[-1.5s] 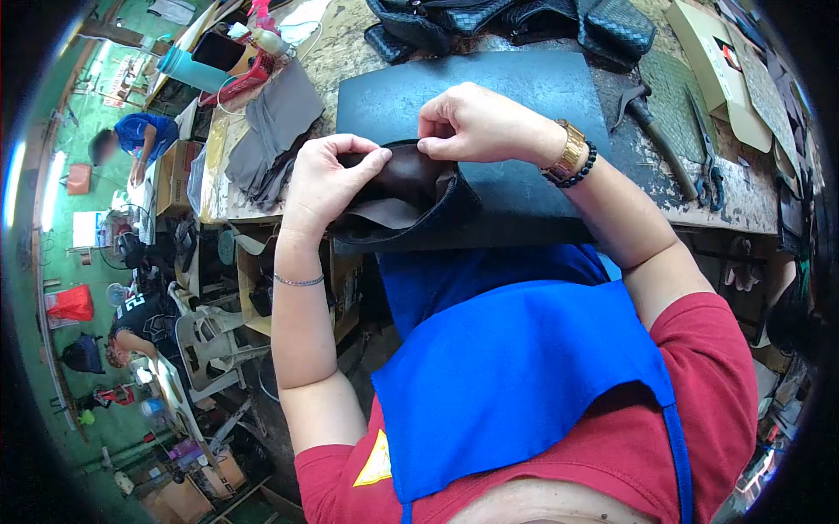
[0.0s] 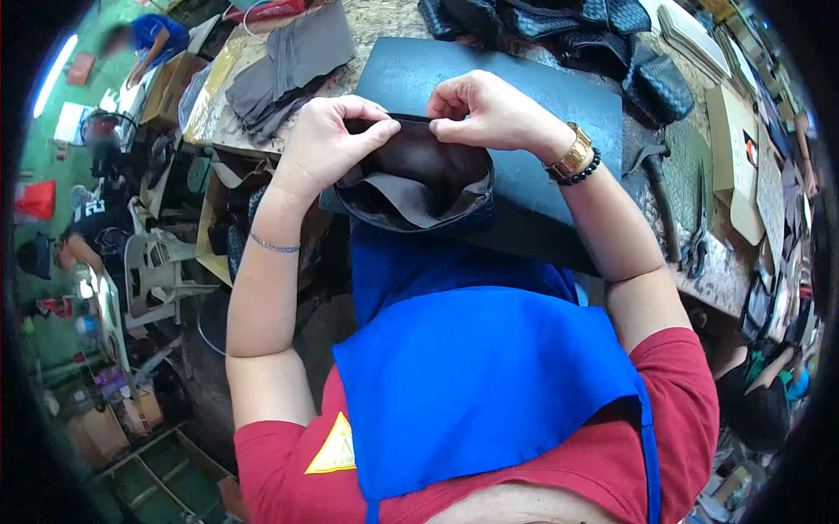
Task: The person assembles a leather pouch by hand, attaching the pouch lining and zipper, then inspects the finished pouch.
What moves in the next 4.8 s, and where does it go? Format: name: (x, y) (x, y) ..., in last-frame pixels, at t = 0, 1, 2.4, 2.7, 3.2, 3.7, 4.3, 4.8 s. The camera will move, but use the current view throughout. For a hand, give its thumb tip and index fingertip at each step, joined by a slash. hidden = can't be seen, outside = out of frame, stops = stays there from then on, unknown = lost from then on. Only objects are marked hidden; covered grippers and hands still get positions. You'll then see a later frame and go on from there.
black woven leather pouch with brown lining: (414, 177) (425, 179) (428, 176) (427, 179) (429, 188) (446, 99) (417, 149) (416, 145)
left hand: (391, 129)/(384, 125) (375, 132)/(370, 131) (367, 143)/(365, 114) (366, 148)/(370, 114) (382, 139)/(382, 126) (402, 115)/(376, 80) (370, 149)/(370, 106) (361, 122)/(373, 104)
right hand: (430, 130)/(433, 127) (412, 128)/(418, 123) (405, 124)/(406, 118) (401, 128)/(400, 119) (396, 130)/(395, 122) (503, 65)/(498, 63) (441, 114)/(459, 96) (402, 105)/(412, 97)

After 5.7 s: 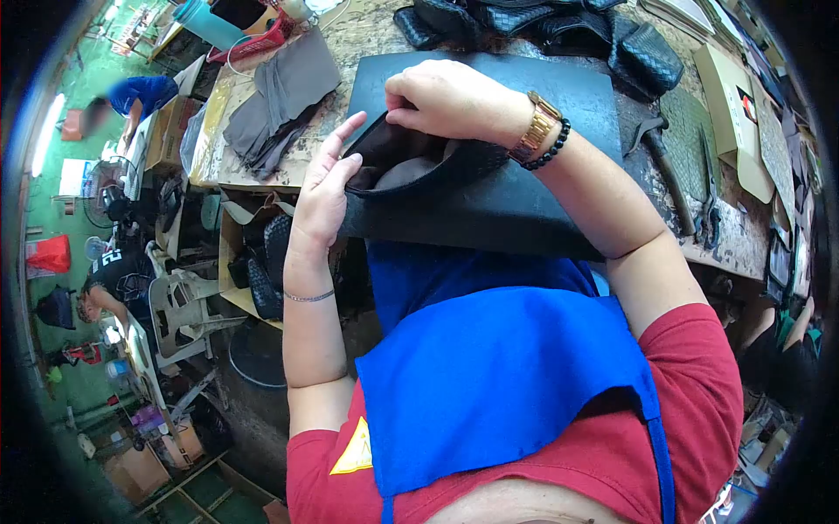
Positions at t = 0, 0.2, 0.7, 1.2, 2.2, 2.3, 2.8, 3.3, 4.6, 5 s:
black woven leather pouch with brown lining: (413, 160) (411, 161) (424, 161) (425, 164) (427, 166) (427, 164) (429, 163) (429, 170) (442, 178) (449, 178)
left hand: (358, 158)/(365, 114) (361, 155)/(366, 115) (379, 137)/(379, 98) (385, 139)/(390, 92) (411, 120)/(411, 74) (409, 120)/(411, 75) (412, 126)/(420, 81) (432, 115)/(432, 79) (462, 116)/(464, 80) (465, 110)/(469, 79)
right hand: (393, 116)/(402, 106) (393, 120)/(402, 111) (430, 118)/(441, 109) (437, 114)/(446, 109) (455, 119)/(462, 110) (457, 113)/(465, 107) (457, 108)/(468, 101) (460, 115)/(471, 109) (482, 111)/(492, 104) (486, 115)/(490, 97)

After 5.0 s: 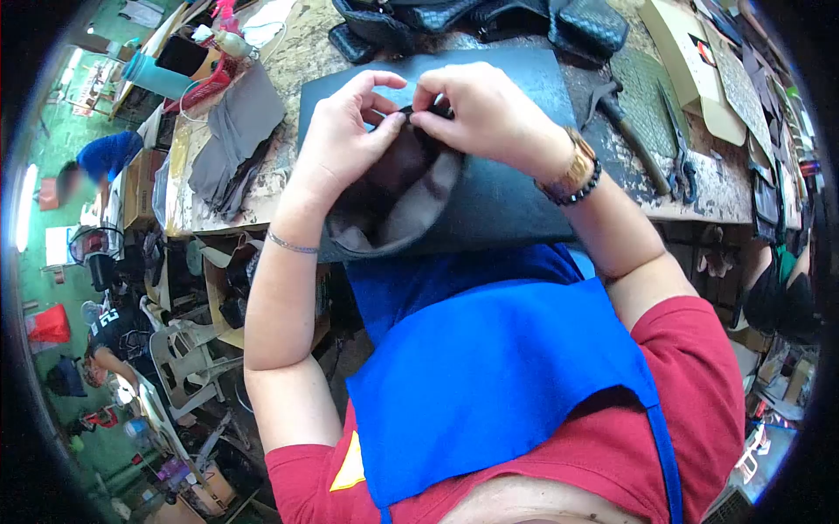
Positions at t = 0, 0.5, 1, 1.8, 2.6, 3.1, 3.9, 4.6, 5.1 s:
black woven leather pouch with brown lining: (396, 190) (375, 178) (378, 180) (343, 136) (362, 124) (379, 114) (280, 313) (267, 288) (267, 288)
black woven leather pouch with open zipper: (404, 14) (404, 14) (404, 14) (404, 14) (404, 14) (404, 14) (404, 14) (404, 14) outside
left hand: (400, 119)/(399, 87) (352, 116)/(348, 108) (357, 114)/(352, 115) (361, 201)/(347, 186) (443, 498)/(401, 441) outside outside (335, 298)/(331, 282) (373, 222)/(361, 205)
right hand: (420, 120)/(421, 101) (390, 101)/(385, 85) (382, 100)/(375, 91) (367, 191)/(356, 173) (370, 181)/(368, 167) (374, 213)/(356, 189) (281, 394)/(262, 382) (371, 198)/(358, 190) outside

